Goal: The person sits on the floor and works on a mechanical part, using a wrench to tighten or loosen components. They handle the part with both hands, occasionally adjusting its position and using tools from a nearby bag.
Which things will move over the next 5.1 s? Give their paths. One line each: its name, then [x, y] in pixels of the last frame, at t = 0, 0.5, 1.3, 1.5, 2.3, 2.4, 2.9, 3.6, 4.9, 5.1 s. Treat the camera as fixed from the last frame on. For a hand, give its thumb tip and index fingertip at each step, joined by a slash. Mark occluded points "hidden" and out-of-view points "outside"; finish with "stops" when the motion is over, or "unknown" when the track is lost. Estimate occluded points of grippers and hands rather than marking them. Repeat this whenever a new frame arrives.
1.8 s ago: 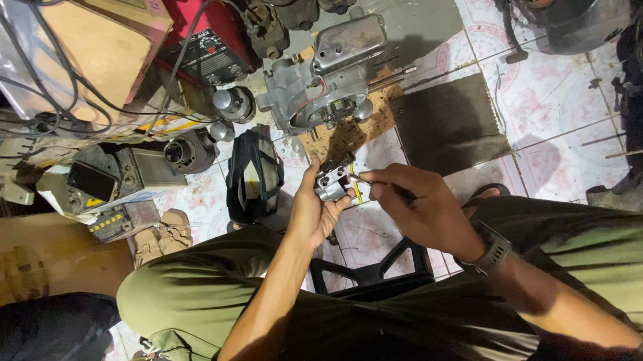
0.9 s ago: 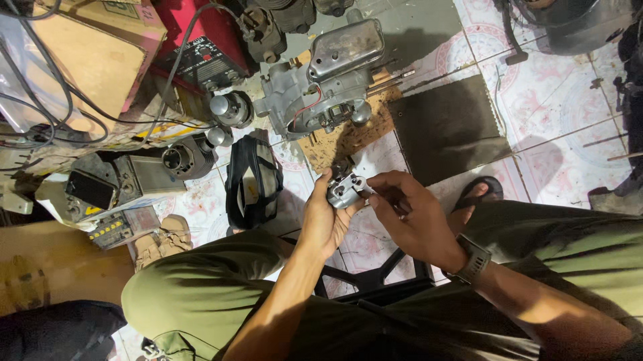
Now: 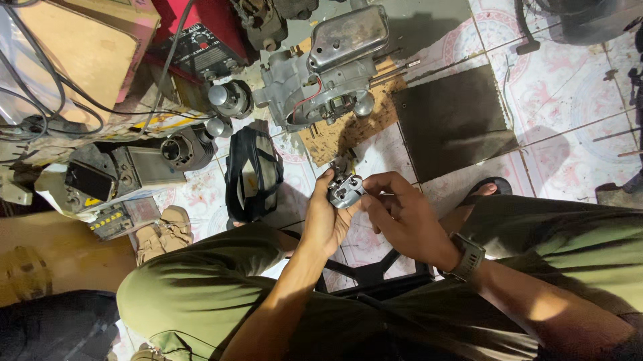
gray metal carburetor-like assembly: [345, 188] [345, 192] [316, 175] [314, 174] [318, 181] [319, 181] [322, 183] [322, 181] [320, 178] [318, 174]
small silver wrench: [370, 195] [371, 197] [386, 175] [378, 178] [372, 181] [372, 181] [372, 177] [370, 177] [360, 170] [361, 167]
left hand: [332, 178]/[345, 182] [337, 177]/[340, 179] [307, 170]/[299, 166] [300, 171]/[284, 173] [319, 184]/[291, 191] [322, 185]/[293, 191] [324, 187]/[297, 193] [324, 185]/[297, 193] [313, 178]/[300, 184] [312, 177]/[295, 177]
right hand: [369, 207]/[365, 193] [372, 209]/[367, 204] [387, 185]/[382, 172] [379, 190]/[377, 177] [372, 189]/[370, 182] [372, 189]/[370, 181] [375, 188]/[367, 173] [374, 186]/[368, 175] [368, 185]/[363, 174] [373, 184]/[362, 168]

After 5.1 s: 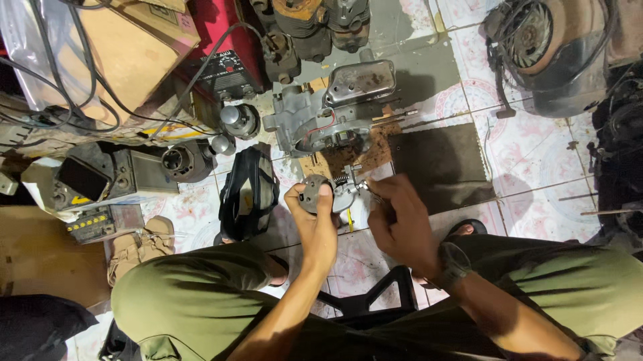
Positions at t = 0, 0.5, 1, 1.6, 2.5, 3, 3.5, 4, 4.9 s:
gray metal carburetor-like assembly: [327, 193] [302, 181] [320, 184] [328, 188] [306, 181] [321, 186] [327, 190] [320, 186] [327, 190]
small silver wrench: [370, 189] [406, 192] [412, 196] [398, 202] [382, 244] [400, 194] [392, 201] [357, 236] [400, 195]
left hand: [322, 194]/[304, 193] [316, 194]/[278, 179] [322, 200]/[292, 165] [326, 204]/[293, 165] [300, 189]/[283, 172] [320, 195]/[298, 166] [325, 199]/[305, 168] [313, 192]/[297, 169] [321, 195]/[305, 168]
right hand: [379, 206]/[371, 189] [404, 199]/[401, 190] [415, 200]/[402, 194] [396, 205]/[384, 202] [380, 250]/[367, 235] [411, 197]/[393, 196] [396, 204]/[383, 205] [357, 252]/[348, 250] [417, 197]/[391, 197]

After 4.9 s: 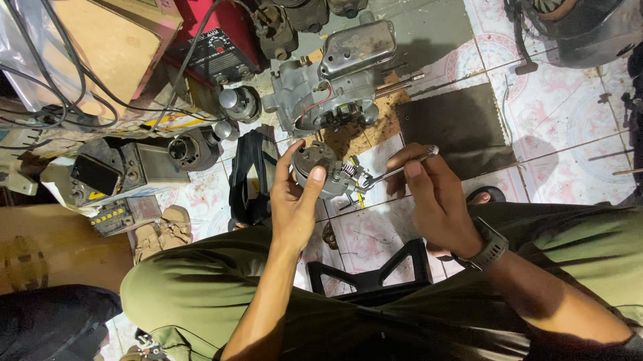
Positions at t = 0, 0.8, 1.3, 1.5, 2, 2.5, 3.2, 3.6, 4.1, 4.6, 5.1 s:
small silver wrench: [399, 168] [378, 214] [385, 226] [407, 172] [392, 170] [356, 224] [395, 171] [387, 175] [352, 223] [400, 173] [389, 169]
right hand: [416, 169]/[390, 172] [369, 223]/[363, 213] [380, 230]/[369, 232] [410, 182]/[394, 180] [401, 173]/[386, 174] [358, 230]/[350, 235] [403, 176]/[389, 173] [393, 182]/[378, 177] [362, 224]/[347, 235] [402, 184]/[389, 179] [396, 168]/[381, 171]

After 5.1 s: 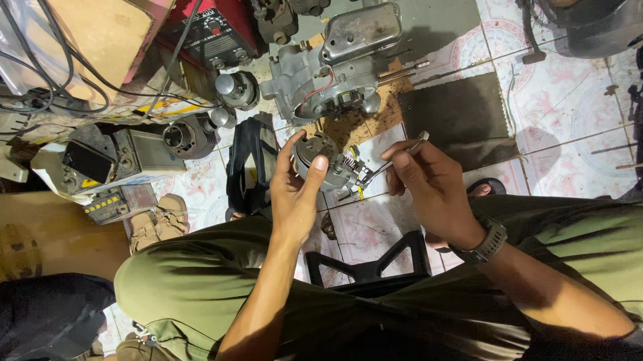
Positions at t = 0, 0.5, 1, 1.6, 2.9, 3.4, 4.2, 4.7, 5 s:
small silver wrench: [394, 160] [379, 195] [369, 218] [394, 160] [406, 165] [390, 159] [359, 221] [401, 158] [391, 160]
right hand: [402, 160]/[385, 163] [373, 202]/[366, 195] [368, 229]/[361, 221] [402, 159]/[390, 163] [412, 173]/[396, 170] [397, 157]/[381, 166] [360, 232]/[356, 235] [412, 155]/[393, 160] [400, 159]/[382, 164]

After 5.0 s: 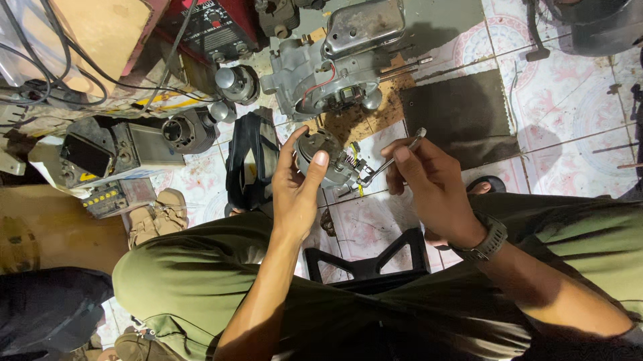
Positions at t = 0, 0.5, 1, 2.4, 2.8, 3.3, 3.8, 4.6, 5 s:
small silver wrench: [393, 157] [386, 185] [356, 219] [359, 213] [370, 212] [401, 154] [391, 163] [398, 194] [404, 152]
right hand: [402, 156]/[384, 161] [380, 194]/[370, 188] [353, 235]/[348, 234] [355, 223]/[349, 216] [363, 223]/[362, 213] [412, 153]/[400, 159] [399, 162]/[385, 164] [388, 202]/[390, 200] [413, 149]/[396, 153]

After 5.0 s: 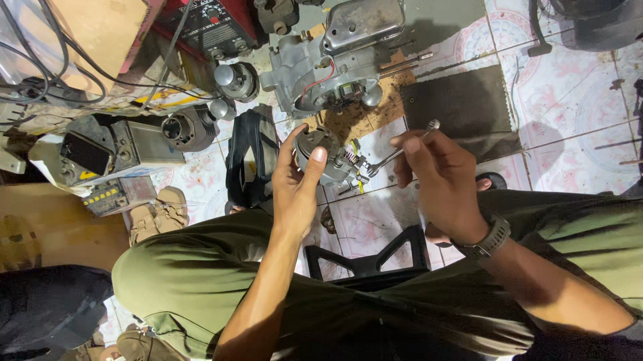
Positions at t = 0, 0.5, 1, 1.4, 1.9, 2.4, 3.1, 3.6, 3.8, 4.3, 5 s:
small silver wrench: [403, 148] [391, 158] [351, 214] [403, 163] [396, 154] [360, 212] [403, 154] [395, 153] [392, 157] [354, 215] [399, 152]
right hand: [412, 145]/[395, 149] [399, 158]/[383, 164] [349, 228]/[347, 229] [405, 170]/[395, 166] [403, 152]/[388, 156] [360, 217]/[354, 215] [406, 159]/[392, 152] [403, 152]/[389, 154] [398, 157]/[385, 160] [352, 224]/[347, 229] [407, 147]/[390, 154]

